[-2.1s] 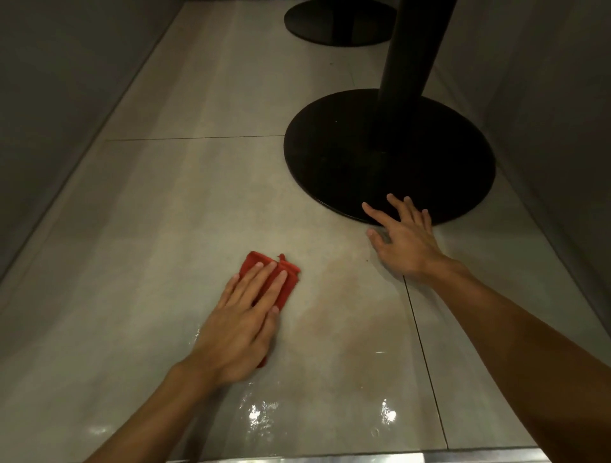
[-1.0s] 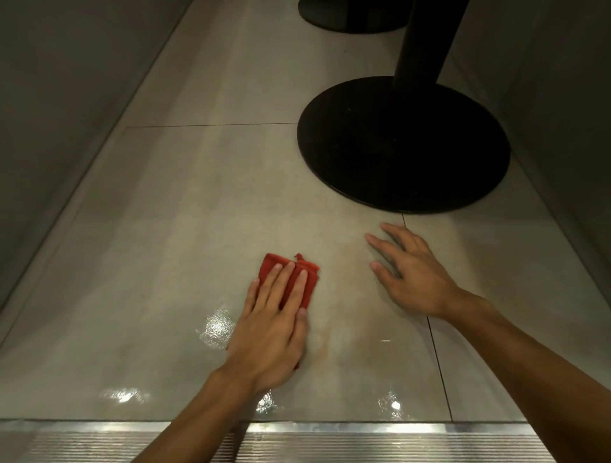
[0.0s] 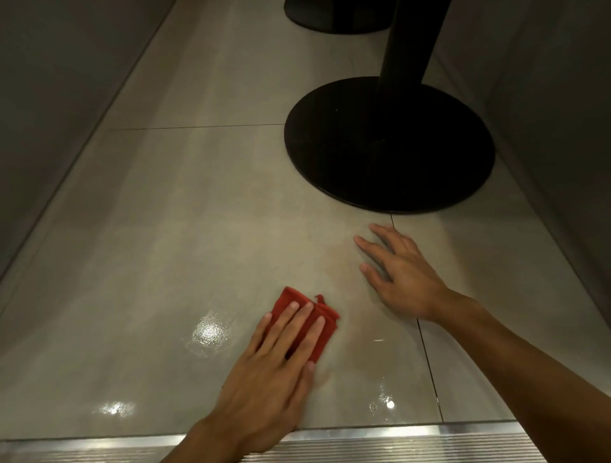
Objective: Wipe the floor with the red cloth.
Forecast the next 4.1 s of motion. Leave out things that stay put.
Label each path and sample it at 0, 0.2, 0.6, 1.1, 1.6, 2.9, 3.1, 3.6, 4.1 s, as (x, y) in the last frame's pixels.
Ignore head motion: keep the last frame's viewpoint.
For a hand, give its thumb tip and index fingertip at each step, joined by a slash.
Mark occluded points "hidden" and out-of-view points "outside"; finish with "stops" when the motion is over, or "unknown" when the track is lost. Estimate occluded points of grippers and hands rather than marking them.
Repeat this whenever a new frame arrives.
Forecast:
red cloth: (300, 327) (285, 286) (320, 287) (312, 224) (317, 230) (326, 231) (350, 234) (318, 245) (316, 277)
left hand: (311, 361)/(318, 318) (298, 308)/(301, 272) (328, 316)/(338, 279) (329, 239)/(328, 208) (330, 245)/(334, 214) (344, 244)/(342, 212) (368, 250)/(367, 217) (336, 263)/(336, 228) (323, 302)/(336, 266)
right hand: (364, 263)/(357, 232) (368, 268)/(360, 239) (377, 270)/(365, 243) (395, 236)/(389, 215) (399, 233)/(404, 198) (401, 234)/(406, 199) (400, 234)/(406, 199) (392, 243)/(384, 216) (394, 259)/(387, 231)

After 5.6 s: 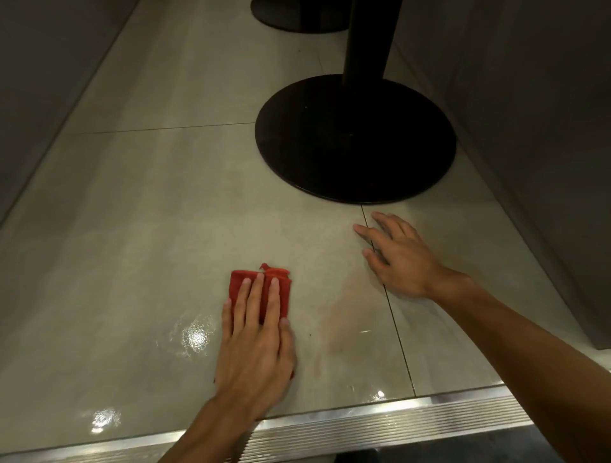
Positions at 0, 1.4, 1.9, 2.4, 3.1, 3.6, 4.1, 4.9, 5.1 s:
red cloth: (260, 302) (327, 291) (310, 303) (289, 314) (449, 189) (465, 202) (455, 205) (431, 211) (405, 215)
left hand: (281, 319)/(271, 283) (342, 317)/(344, 282) (304, 291)/(309, 257) (258, 269)/(279, 254) (328, 227)/(324, 201) (333, 231)/(325, 199) (334, 232)/(325, 199) (316, 238)/(293, 201) (316, 239)/(293, 202)
right hand: (367, 248)/(357, 222) (399, 263)/(390, 235) (375, 271)/(360, 248) (307, 321)/(287, 303) (466, 192)/(460, 175) (434, 197)/(458, 182) (426, 201)/(448, 184) (398, 210)/(428, 191) (369, 212)/(403, 198)

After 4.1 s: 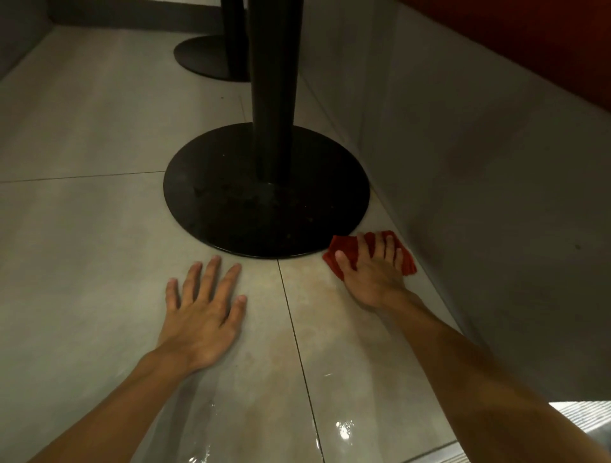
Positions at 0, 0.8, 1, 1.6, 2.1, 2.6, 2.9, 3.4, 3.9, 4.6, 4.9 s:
red cloth: (368, 253) (346, 262) (320, 268) (288, 276) (298, 279) (285, 281) (262, 280) (325, 272) (367, 265) (399, 290) (387, 282)
left hand: (240, 297)/(234, 257) (220, 305)/(198, 261) (219, 307)/(197, 263) (223, 303)/(195, 262) (216, 308)/(194, 264) (210, 305)/(194, 264) (190, 308)/(187, 268) (221, 304)/(216, 267) (259, 306)/(258, 267) (273, 307)/(276, 270) (275, 309)/(278, 273)
right hand: (340, 251)/(362, 231) (312, 263)/(343, 241) (283, 268)/(318, 249) (249, 273)/(286, 259) (258, 281)/(311, 249) (250, 275)/(304, 251) (221, 272)/(282, 253) (294, 274)/(339, 244) (360, 264)/(386, 240) (393, 298)/(393, 274) (382, 288)/(371, 264)

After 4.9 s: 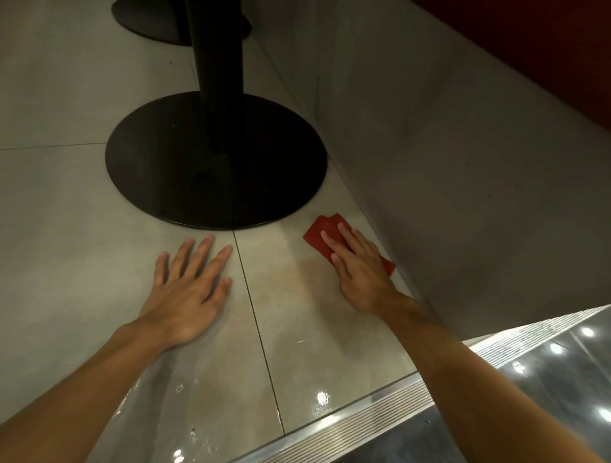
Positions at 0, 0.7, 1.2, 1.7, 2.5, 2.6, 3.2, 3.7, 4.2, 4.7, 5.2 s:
red cloth: (341, 246) (343, 267) (341, 259) (334, 229) (377, 299) (376, 298) (371, 294) (349, 266) (326, 249) (305, 251) (305, 257)
right hand: (335, 253)/(326, 230) (338, 279)/(322, 256) (334, 269)/(322, 244) (327, 235)/(316, 214) (371, 309)/(362, 279) (367, 307)/(361, 276) (356, 301)/(354, 270) (339, 271)/(331, 246) (320, 258)/(305, 237) (302, 262)/(284, 245) (304, 268)/(283, 253)

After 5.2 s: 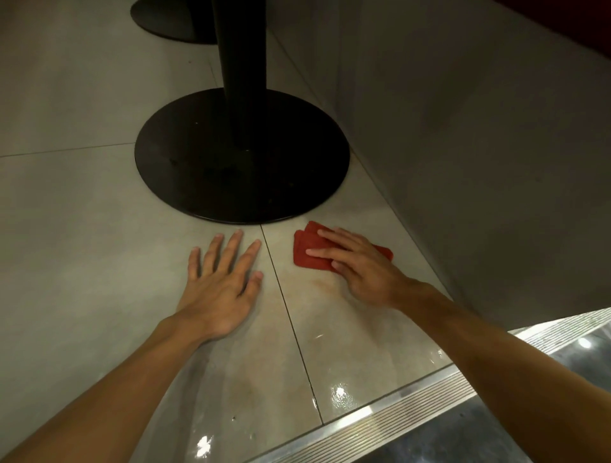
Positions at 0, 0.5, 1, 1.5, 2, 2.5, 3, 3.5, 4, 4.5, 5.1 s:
red cloth: (333, 250) (351, 258) (378, 266) (411, 322) (434, 337) (420, 371) (291, 417) (202, 425) (197, 419) (179, 370) (183, 361)
left hand: (259, 272)/(256, 236) (259, 271)/(256, 236) (258, 271)/(257, 237) (259, 272)/(258, 237) (258, 272)/(257, 237) (259, 271)/(257, 237) (256, 273)/(256, 241) (162, 347)/(186, 320) (218, 417)/(227, 382) (221, 372)/(201, 334) (218, 397)/(212, 325)
right hand: (333, 262)/(311, 247) (351, 267)/(329, 255) (377, 276)/(358, 256) (408, 337)/(391, 301) (430, 351)/(410, 322) (421, 391)/(391, 371) (294, 462)/(252, 438) (193, 447)/(166, 428) (368, 280)/(359, 261) stops

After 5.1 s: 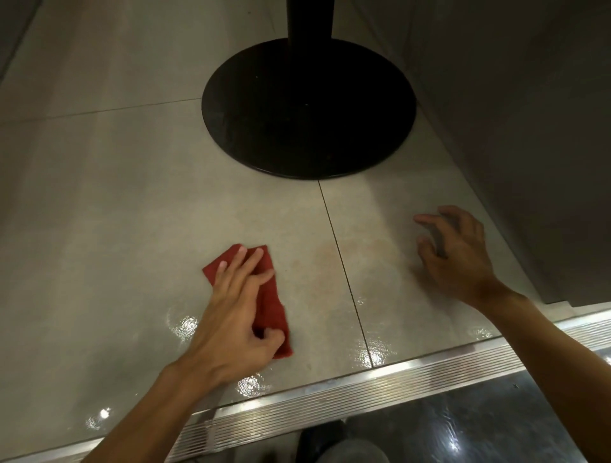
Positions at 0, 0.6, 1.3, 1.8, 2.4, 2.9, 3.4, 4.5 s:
red cloth: (251, 296) (257, 291) (303, 307) (298, 282) (321, 312) (313, 248) (312, 244) (302, 261)
left hand: (281, 329)/(275, 268) (284, 293)/(268, 256) (325, 329)/(321, 282) (319, 297)/(308, 251) (351, 319)/(319, 285) (337, 260)/(324, 217) (331, 258)/(326, 213) (320, 279)/(317, 230)

